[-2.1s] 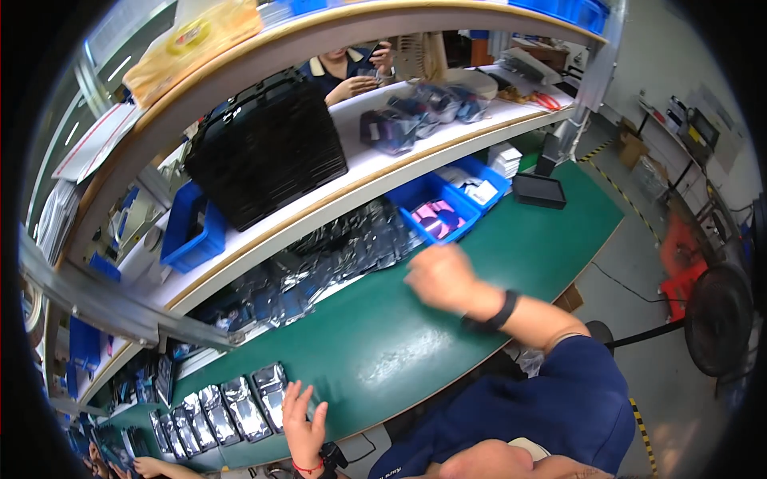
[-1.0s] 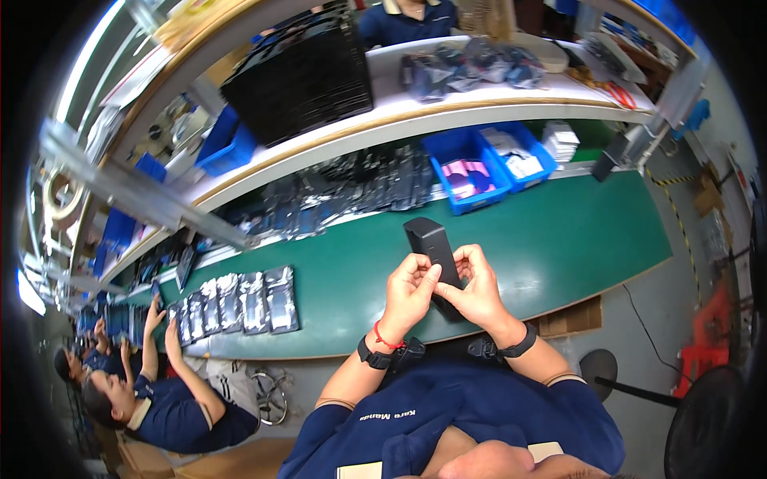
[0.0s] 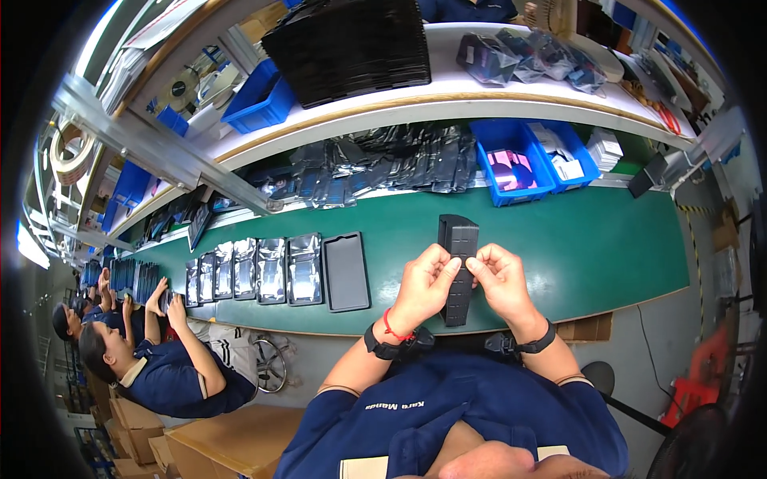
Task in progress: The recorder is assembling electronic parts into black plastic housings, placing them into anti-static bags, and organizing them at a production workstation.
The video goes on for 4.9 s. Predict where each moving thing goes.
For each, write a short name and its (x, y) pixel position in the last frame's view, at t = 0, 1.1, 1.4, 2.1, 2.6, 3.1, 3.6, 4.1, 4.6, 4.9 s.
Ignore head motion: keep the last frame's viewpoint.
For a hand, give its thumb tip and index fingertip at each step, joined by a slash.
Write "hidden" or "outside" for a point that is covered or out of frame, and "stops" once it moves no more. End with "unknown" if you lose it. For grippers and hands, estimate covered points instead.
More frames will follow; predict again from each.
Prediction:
black plastic tray: hidden (479, 281) (458, 289) (434, 271) stops
black plastic tray: hidden hidden hidden (510, 259) (467, 255) stops
black plastic tray: hidden hidden hidden hidden hidden (527, 272) (522, 264) (522, 264) (522, 264) (488, 256)
black plastic tray: hidden hidden hidden hidden hidden hidden hidden (588, 270) (566, 265) (540, 258)
black plastic tray: (457, 268) (541, 263) (550, 258) (559, 264) (563, 270) (600, 267) (597, 275) (625, 281) (611, 260) (574, 250)
left hand: (459, 262)/(450, 269) (493, 259)/(485, 276) (474, 267)/(463, 271) (515, 254)/(506, 267) (557, 266)/(549, 279) (567, 261)/(555, 271) (601, 269)/(591, 284) (597, 261)/(585, 273) (567, 310)/(571, 280) (531, 312)/(541, 280)
right hand: (468, 260)/(472, 267) (556, 251)/(557, 259) (563, 247)/(562, 257) (563, 253)/(560, 260) (562, 260)/(559, 266) (609, 261)/(605, 265) (606, 265)/(602, 271) (644, 272)/(638, 271) (604, 271)/(628, 252) (565, 269)/(590, 245)

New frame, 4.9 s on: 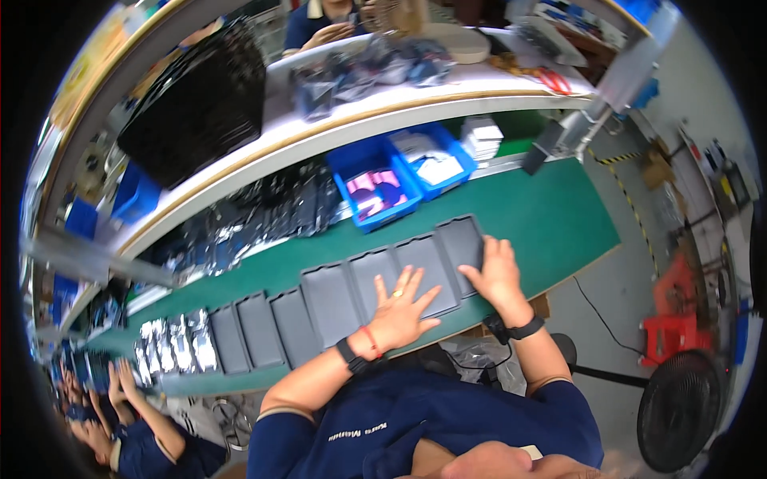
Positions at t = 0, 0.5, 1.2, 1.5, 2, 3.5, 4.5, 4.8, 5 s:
black plastic tray: (464, 254) (479, 258) stops
black plastic tray: hidden hidden hidden hidden hidden (508, 204) (512, 232) stops
black plastic tray: hidden hidden hidden hidden hidden (573, 219) (552, 241) (552, 241) (556, 233)
stack of black trays: (542, 147) (542, 147) (530, 190) (525, 191) (532, 156) stops
left hand: (437, 325)/(440, 290) (437, 322)/(441, 285) (532, 226)/(516, 224) (532, 206)/(521, 212) (519, 204)/(507, 210) (528, 230)/(520, 235) (306, 327)/(283, 303) (344, 339)/(331, 306) (393, 346)/(396, 308)
right hand: (466, 271)/(490, 239) (523, 164)/(551, 151) (536, 210)/(549, 214) (539, 205)/(542, 217) (559, 174)/(557, 182) (576, 229)/(572, 232) (375, 359)/(355, 333) (467, 275)/(481, 248) (530, 242)/(547, 229)

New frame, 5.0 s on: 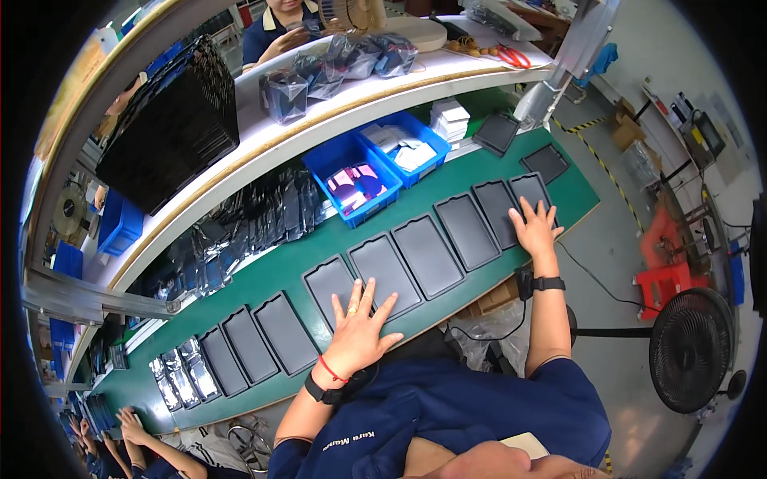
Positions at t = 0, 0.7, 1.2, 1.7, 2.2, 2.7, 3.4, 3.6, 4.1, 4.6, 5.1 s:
bunch of pink and purple films: hidden hidden hidden (352, 170) (246, 357) (220, 404) (233, 370) (250, 346) (268, 328) (288, 304) (324, 283)
left hand: (395, 339)/(391, 300) (341, 361)/(306, 327) (306, 371)/(266, 352) (274, 360)/(266, 350) (252, 359)/(263, 340) (228, 397)/(227, 389) (244, 362)/(236, 354) (259, 347)/(251, 336) (279, 330)/(270, 321) (305, 304)/(299, 295) (341, 284)/(336, 275)
right hand: (509, 215)/(523, 200) (357, 181)/(346, 166) (352, 187)/(344, 175) (355, 151)/(354, 150) (237, 335)/(229, 330) (209, 337)/(204, 325) (251, 328)/(246, 304) (259, 333)/(253, 314) (286, 305)/(283, 284) (337, 277)/(336, 255) (374, 265)/(383, 245)

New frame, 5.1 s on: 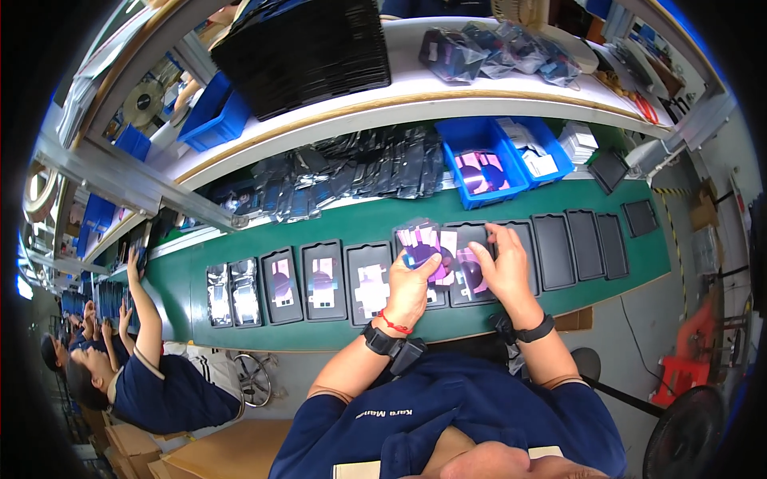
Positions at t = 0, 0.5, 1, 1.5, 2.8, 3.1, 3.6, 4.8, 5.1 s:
bunch of pink and purple films: (423, 249) (485, 245) (514, 242) (525, 240) (483, 165) (483, 168) (483, 168) hidden hidden
pink and purple film: (471, 271) (459, 273) (447, 274) (447, 274) (447, 274) (447, 274) (447, 274) hidden hidden
pink and purple film: hidden hidden (539, 247) (520, 248) stops
pink and purple film: hidden hidden hidden (578, 239) (551, 238) stops
stack of white cards: hidden hidden hidden hidden hidden hidden (540, 152) (263, 325) (277, 316)
left hand: (438, 256)/(435, 246) (495, 257)/(492, 244) (523, 256)/(521, 245) (535, 255)/(531, 241) (482, 174)/(472, 137) (467, 193)/(462, 165) (474, 223)/(473, 209) (267, 323)/(267, 311) (287, 313)/(283, 301)
right hand: (475, 249)/(489, 234) (515, 249)/(526, 244) (550, 247)/(560, 244) (574, 242)/(587, 237) (542, 169)/(551, 160) (529, 168)/(530, 159) (532, 147)/(544, 132) (276, 273)/(276, 260) (278, 309)/(280, 297)

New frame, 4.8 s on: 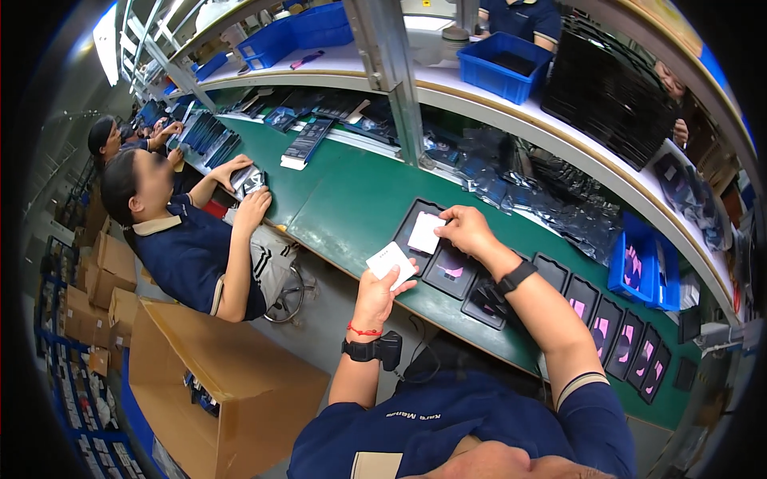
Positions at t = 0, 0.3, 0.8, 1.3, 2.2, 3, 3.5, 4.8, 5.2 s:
stack of white cards: (391, 265) (411, 267) (433, 268) (415, 265) (451, 266) (500, 278) (509, 280) (553, 298) (588, 325)
white card: hidden hidden hidden (449, 272) hidden (437, 261) stops
white card: hidden hidden hidden hidden (501, 286) hidden hidden (450, 289) (450, 289)
white card: hidden hidden hidden hidden hidden (531, 300) hidden hidden (498, 288)
white card: hidden hidden hidden hidden hidden hidden (544, 304) (591, 305) (591, 305)
left hand: (399, 267)/(402, 255) (426, 271)/(425, 257) (430, 263)/(444, 255) (427, 265)/(431, 255) (457, 269)/(456, 257) (511, 288)/(513, 277) (519, 289)/(522, 279) (557, 302)/(561, 296) (594, 340)/(597, 332)
right hand: (438, 230)/(443, 219) (421, 261)/(428, 253) (448, 260)/(454, 259) (457, 262)/(461, 260) (504, 279)/(503, 283) (550, 297)/(548, 302) (550, 301)/(552, 295) (606, 327)/(603, 332) (596, 332)/(599, 337)

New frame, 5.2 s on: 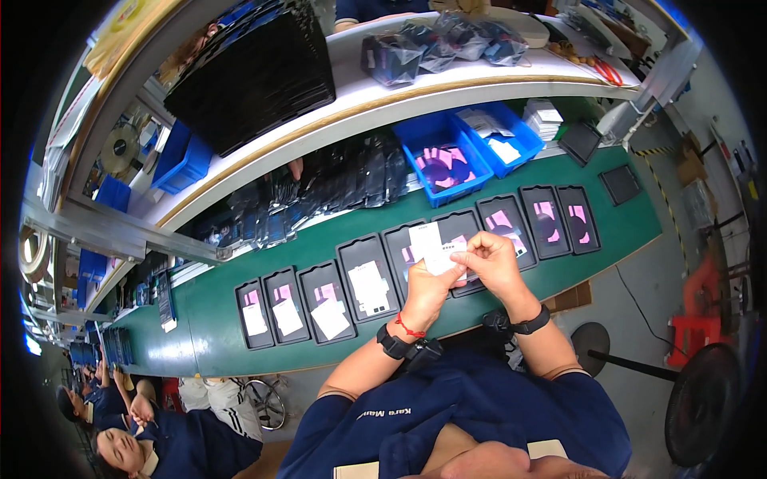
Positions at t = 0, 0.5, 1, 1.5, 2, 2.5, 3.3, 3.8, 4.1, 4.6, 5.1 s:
stack of white cards: (441, 257) (465, 248) (494, 240) (496, 234) (484, 137) (501, 148) hidden hidden hidden hidden hidden
white card: hidden hidden (499, 245) (529, 231) stops
white card: hidden hidden hidden hidden (584, 229) (564, 235) stops
part in anti-static bag: hidden hidden hidden hidden hidden hidden hidden (280, 193) (237, 260) (234, 314) (224, 315)
part in anti-static bag: hidden hidden hidden hidden hidden hidden hidden hidden hidden (252, 239) (261, 319)
left hand: (460, 265)/(459, 253) (475, 249)/(474, 240) (505, 248)/(504, 239) (502, 238)/(499, 230) (489, 143)/(471, 121) (439, 263)/(434, 238) (319, 266)/(304, 229) (289, 201)/(281, 181) (231, 288)/(231, 269) (261, 345)/(241, 326) (240, 332)/(228, 315)
right hand: (457, 255)/(465, 256) (509, 231)/(521, 223) (524, 241)/(526, 236) (547, 217)/(557, 209) (585, 225)/(595, 217) (571, 234)/(583, 214) (443, 217)/(445, 194) (334, 227)/(335, 213) (303, 190)/(275, 176) (279, 229)/(272, 225) (275, 273)/(268, 264)

